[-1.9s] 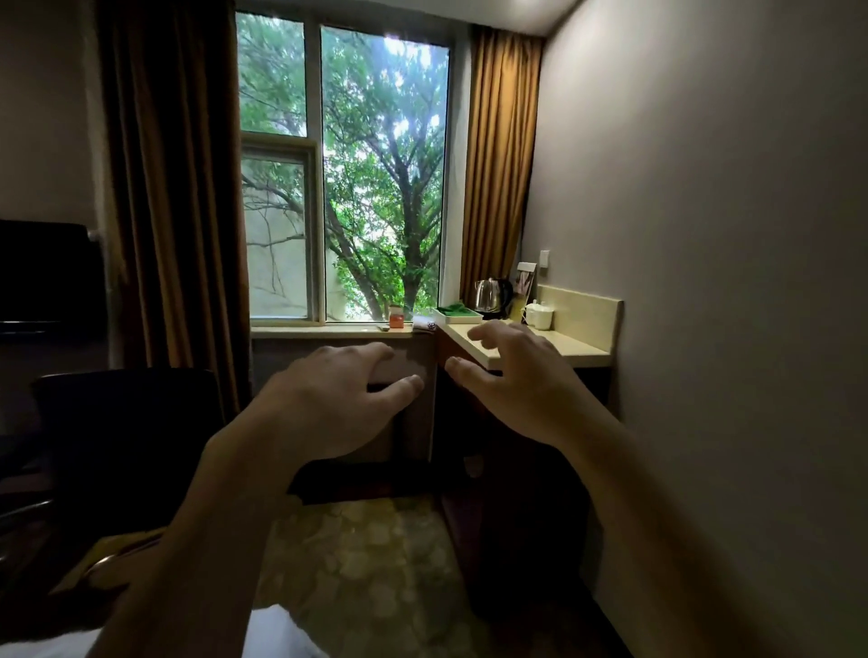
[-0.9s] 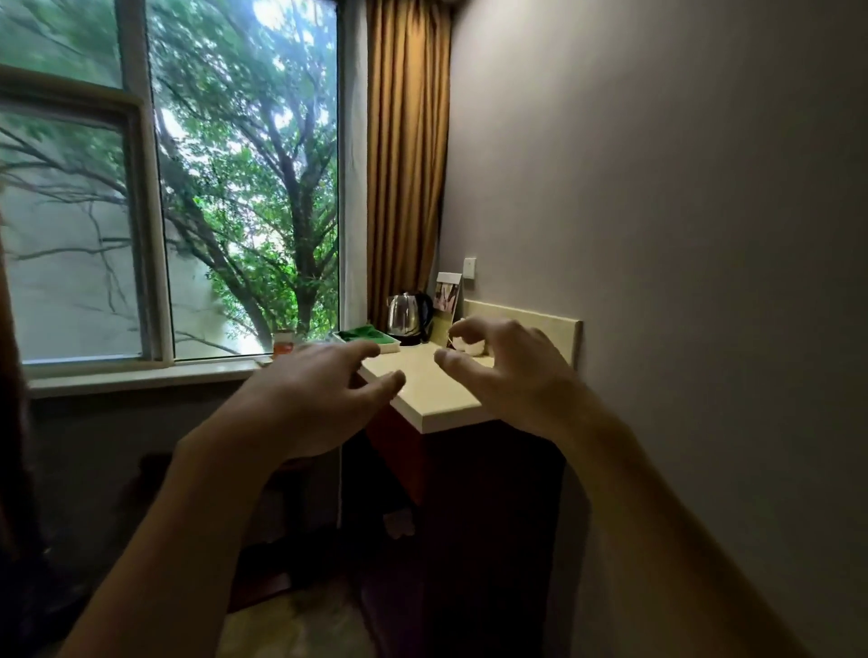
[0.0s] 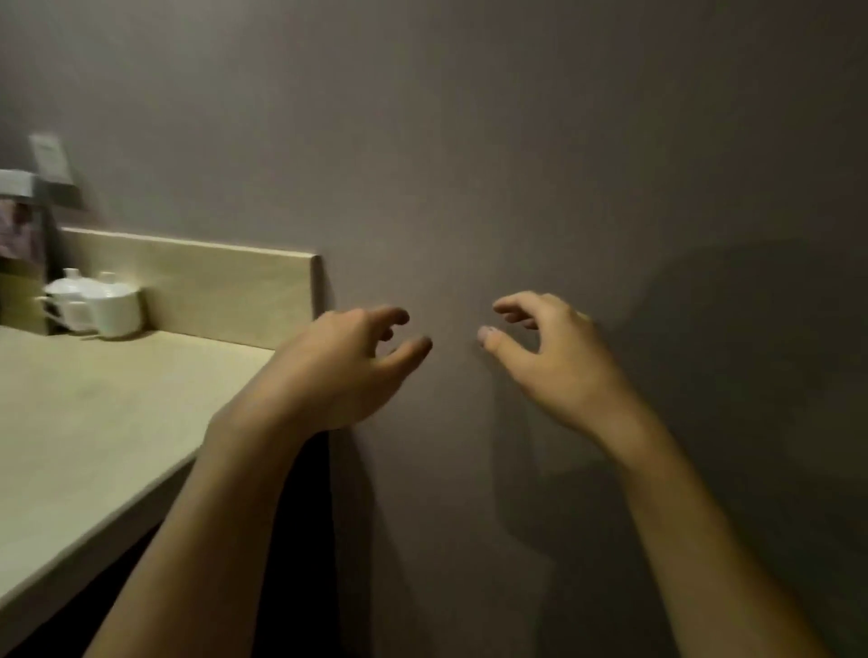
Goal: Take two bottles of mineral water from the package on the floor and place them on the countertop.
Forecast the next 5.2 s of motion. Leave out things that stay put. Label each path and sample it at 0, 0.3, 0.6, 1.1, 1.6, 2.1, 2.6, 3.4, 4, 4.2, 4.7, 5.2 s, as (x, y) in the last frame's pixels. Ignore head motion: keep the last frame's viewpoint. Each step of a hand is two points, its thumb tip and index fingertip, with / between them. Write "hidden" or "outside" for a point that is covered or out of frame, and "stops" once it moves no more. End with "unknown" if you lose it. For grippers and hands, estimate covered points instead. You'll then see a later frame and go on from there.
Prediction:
clear water bottle with white cap: hidden hidden hidden hidden hidden hidden hidden outside outside outside (557, 527) (490, 486)
clear water bottle with white cap: hidden hidden hidden hidden hidden hidden hidden outside outside outside (591, 525) (536, 480)
left hand: (438, 336)/(416, 307) (504, 362)/(489, 342) (546, 455)/(529, 440) (592, 582)/(573, 582) outside outside outside outside outside outside/(567, 630) (562, 505)/(549, 486) (528, 450)/(489, 427)
right hand: (480, 325)/(490, 300) (543, 364)/(557, 343) (596, 453)/(582, 439) (624, 609)/(617, 602) outside outside outside outside outside (585, 654)/(597, 640) (583, 486)/(589, 471) (524, 420)/(523, 406)

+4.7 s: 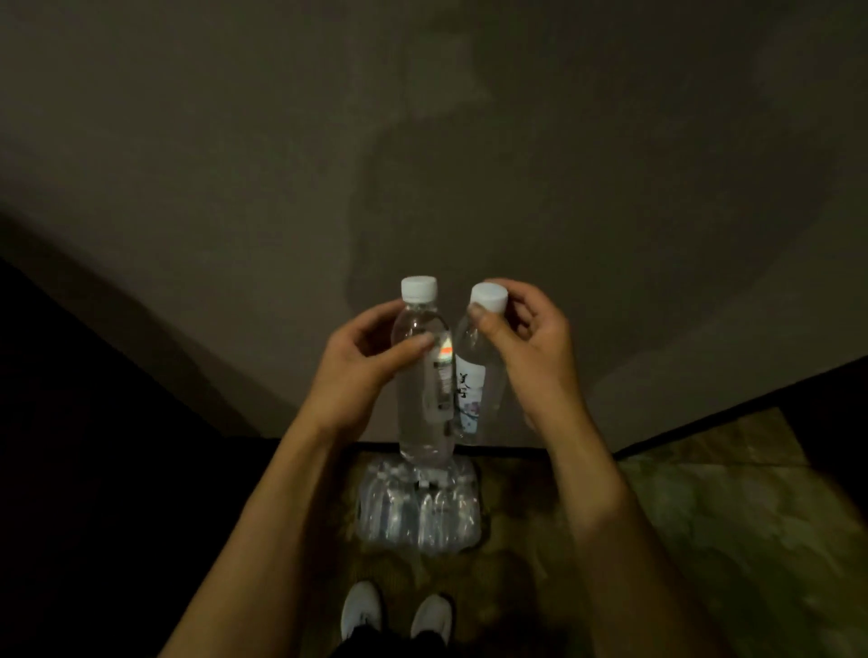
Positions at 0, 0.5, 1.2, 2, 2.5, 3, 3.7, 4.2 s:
clear water bottle with white cap: (425, 373) (194, 428) hidden hidden hidden hidden hidden hidden
clear water bottle with white cap: (476, 369) (330, 392) hidden hidden hidden hidden hidden hidden
left hand: (432, 345)/(419, 306) (282, 334)/(185, 248) unknown
right hand: (470, 310)/(482, 283) (270, 225)/(271, 173) unknown

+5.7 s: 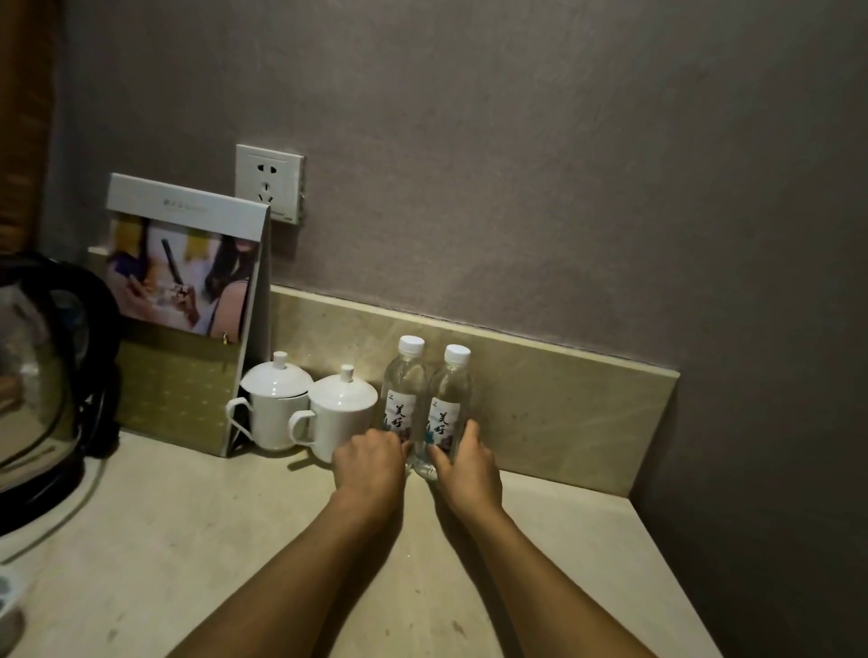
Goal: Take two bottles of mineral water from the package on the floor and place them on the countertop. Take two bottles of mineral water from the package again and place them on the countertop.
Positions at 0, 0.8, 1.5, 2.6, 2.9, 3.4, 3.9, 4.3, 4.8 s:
clear water bottle with white cap: (400, 404) (401, 401) (398, 399) (492, 454) hidden hidden hidden hidden hidden
clear water bottle with white cap: (443, 412) (444, 411) (446, 410) (465, 422) (465, 422) hidden hidden hidden hidden
left hand: (406, 436)/(385, 441) (406, 434)/(383, 436) (407, 433)/(385, 442) (787, 486)/(757, 525) outside outside outside outside outside
right hand: (429, 442)/(455, 431) (432, 441)/(456, 433) (426, 443)/(463, 421) (842, 516)/(831, 487) outside outside outside outside outside

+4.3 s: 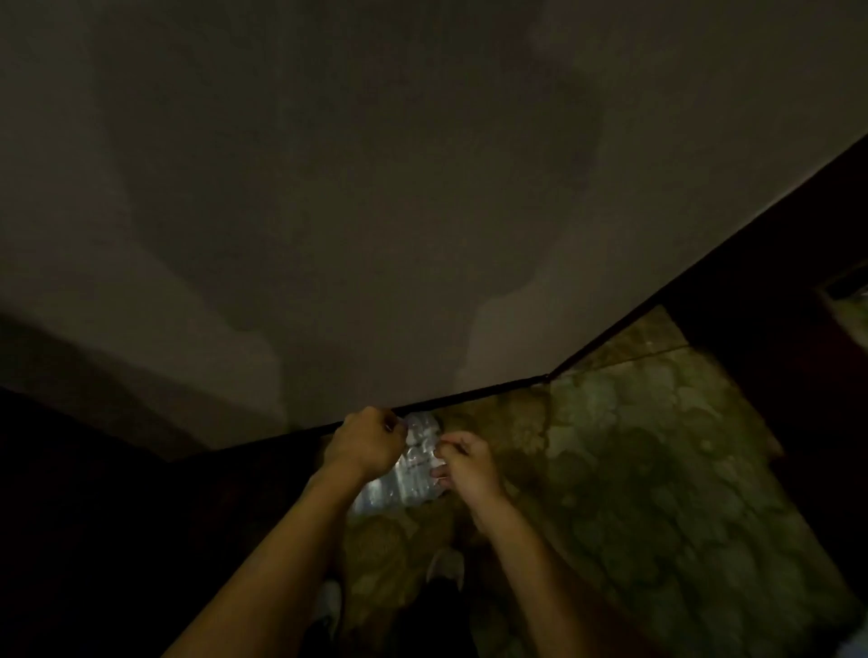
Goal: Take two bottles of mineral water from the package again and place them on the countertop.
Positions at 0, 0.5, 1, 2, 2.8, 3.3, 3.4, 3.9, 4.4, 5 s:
clear water bottle with white cap: hidden hidden hidden hidden hidden (401, 452) (402, 449) (401, 442) (421, 420) (425, 360)
clear water bottle with white cap: hidden hidden hidden hidden hidden hidden hidden (423, 437) (449, 418) (461, 346)
left hand: (405, 421)/(402, 430) (444, 447)/(432, 455) (421, 444)/(421, 455) (408, 444)/(404, 450) (416, 453)/(401, 448) (415, 449)/(400, 436) (414, 445)/(404, 436) (411, 437)/(398, 421) (423, 405)/(409, 404) (399, 322)/(423, 332)
right hand: (444, 444)/(437, 437) (467, 457)/(461, 451) (432, 447)/(426, 448) (412, 447)/(414, 444) (410, 435)/(416, 424) (411, 429)/(411, 412) (409, 432)/(408, 416) (406, 427)/(407, 422) (440, 410)/(442, 420) (460, 370)/(457, 353)

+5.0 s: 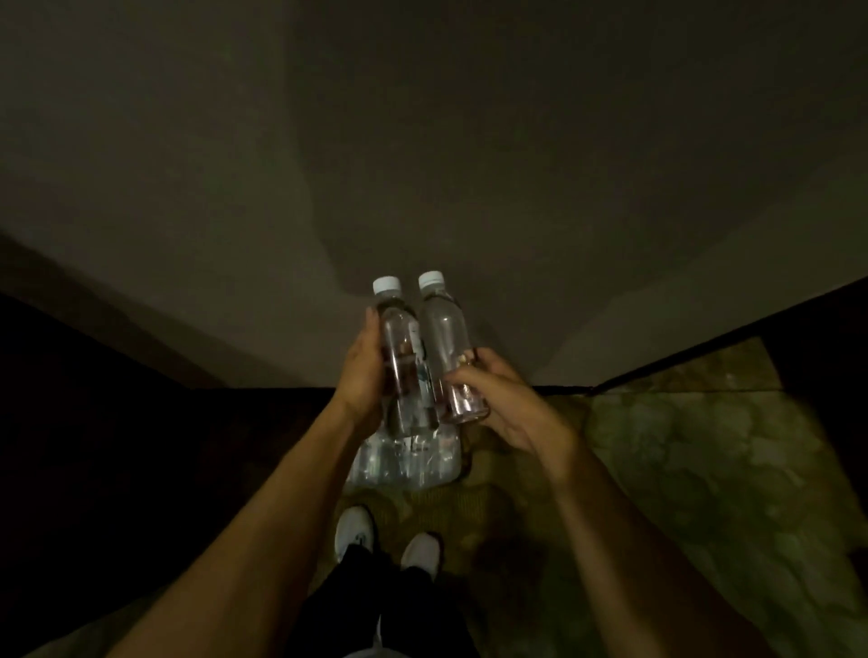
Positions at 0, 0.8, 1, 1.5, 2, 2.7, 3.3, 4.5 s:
clear water bottle with white cap: (403, 357) (104, 483) hidden hidden hidden hidden hidden hidden
clear water bottle with white cap: (450, 349) (341, 405) hidden hidden hidden hidden hidden hidden
right hand: (438, 378)/(448, 356) (306, 462)/(321, 410) unknown

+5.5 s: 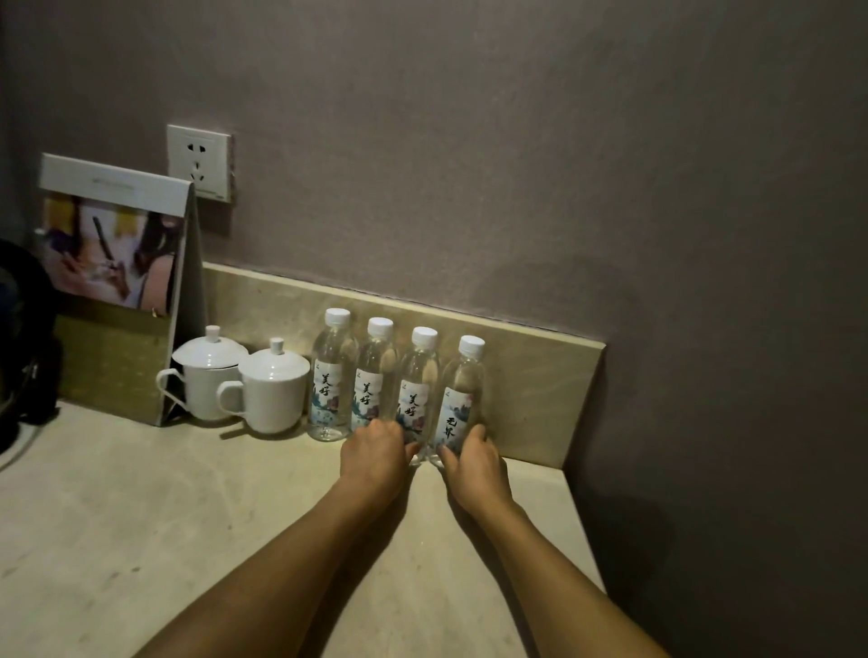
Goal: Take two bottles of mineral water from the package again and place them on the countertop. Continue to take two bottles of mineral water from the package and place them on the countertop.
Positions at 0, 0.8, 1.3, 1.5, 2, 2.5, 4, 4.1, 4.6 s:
left hand: (418, 437)/(399, 431) (418, 438)/(399, 433) (418, 437)/(398, 432) (417, 437)/(401, 434) (420, 437)/(404, 433) (435, 451)/(415, 454) outside outside outside
right hand: (442, 443)/(464, 437) (443, 444)/(465, 444) (446, 444)/(467, 442) (445, 445)/(467, 442) (445, 443)/(468, 438) (456, 458)/(485, 443) outside outside outside

